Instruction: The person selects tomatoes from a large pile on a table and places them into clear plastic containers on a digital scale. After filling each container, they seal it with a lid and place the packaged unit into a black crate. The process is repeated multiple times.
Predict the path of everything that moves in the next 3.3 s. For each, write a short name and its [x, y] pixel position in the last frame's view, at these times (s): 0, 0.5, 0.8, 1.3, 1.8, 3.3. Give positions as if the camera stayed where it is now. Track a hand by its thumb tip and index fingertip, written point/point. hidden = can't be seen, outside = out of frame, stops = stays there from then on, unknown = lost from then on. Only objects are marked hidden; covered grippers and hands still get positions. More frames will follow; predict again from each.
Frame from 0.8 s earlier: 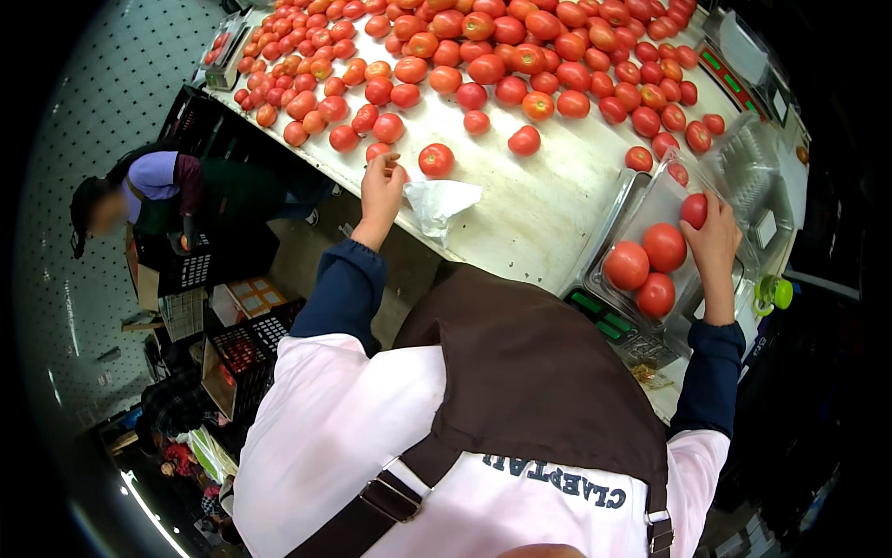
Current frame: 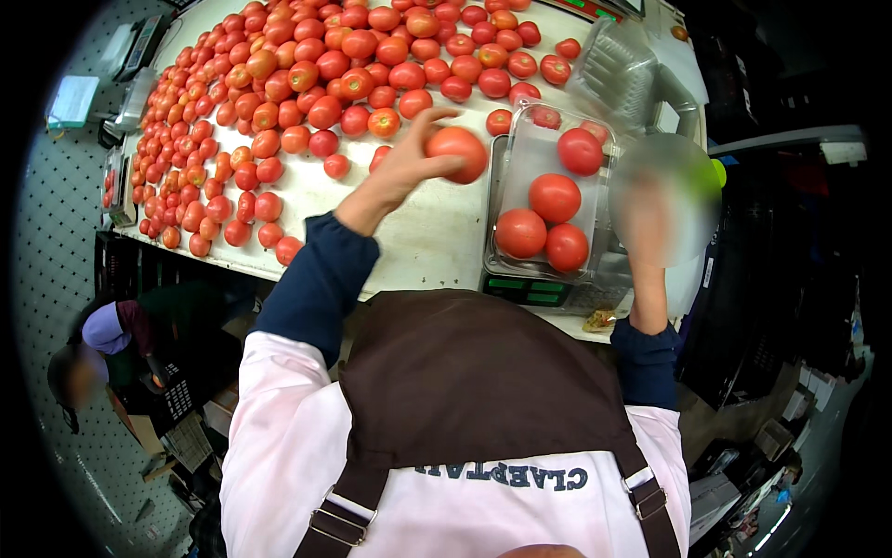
large orange-red tomato: [456, 155] [535, 143] [535, 143] [535, 143] [535, 144] [540, 152]
left hand: [465, 161]/[457, 113] [494, 160]/[497, 122] [398, 211]/[391, 191] [362, 245]/[355, 228] [357, 255]/[348, 240] [496, 238]/[497, 209]
right hand: [630, 196]/[637, 185] [654, 239]/[657, 232] [650, 249]/[655, 238] [545, 156]/[547, 137] [544, 153]/[549, 147] [567, 255]/[581, 228]

